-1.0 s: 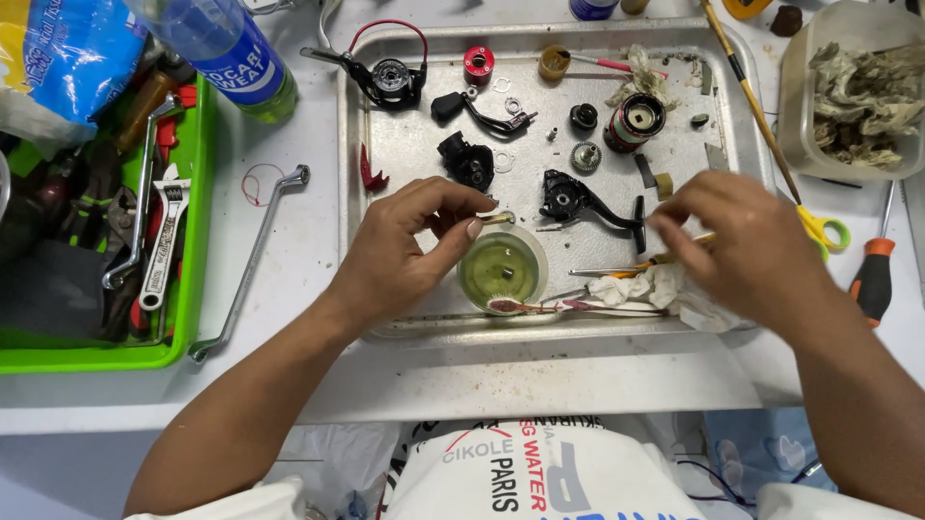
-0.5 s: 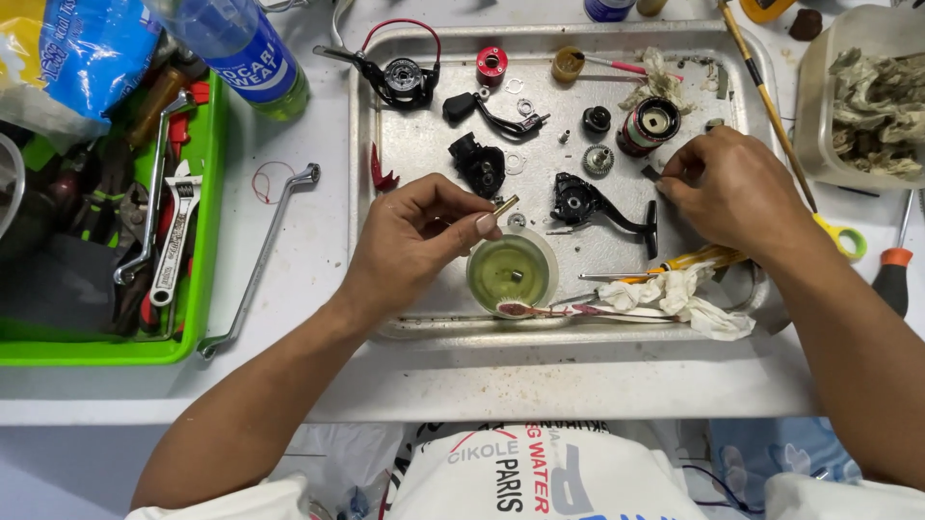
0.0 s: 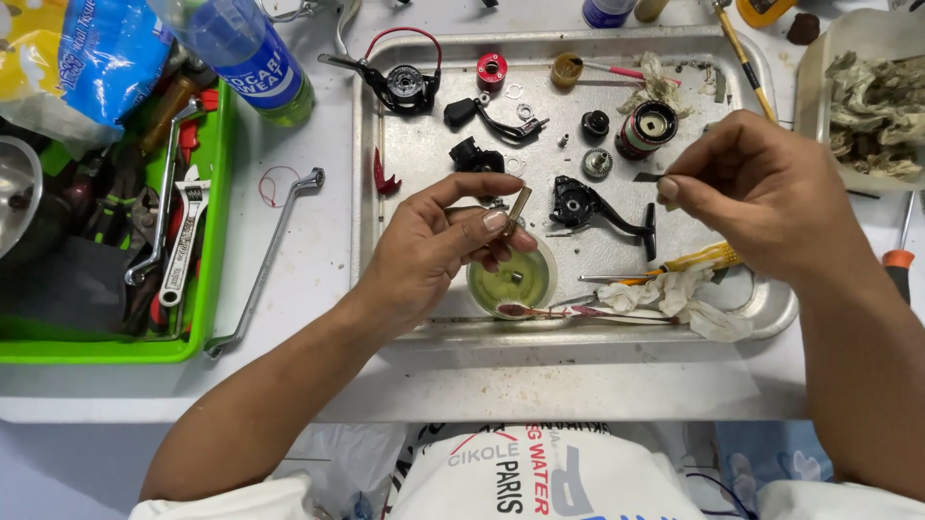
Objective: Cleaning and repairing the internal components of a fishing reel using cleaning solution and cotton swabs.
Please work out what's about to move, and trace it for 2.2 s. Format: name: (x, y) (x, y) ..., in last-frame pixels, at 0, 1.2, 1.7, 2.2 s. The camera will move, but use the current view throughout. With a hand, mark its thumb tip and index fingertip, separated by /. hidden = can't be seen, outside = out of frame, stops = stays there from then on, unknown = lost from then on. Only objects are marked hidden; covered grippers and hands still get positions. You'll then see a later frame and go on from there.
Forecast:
small brass pinion shaft: (516, 211) (529, 230) (530, 226) (541, 222)
left hand: (502, 220)/(517, 187) (521, 239)/(543, 203) stops
right hand: (661, 190)/(676, 176) (566, 224)/(544, 212) (570, 220)/(543, 207) (580, 204)/(569, 189)

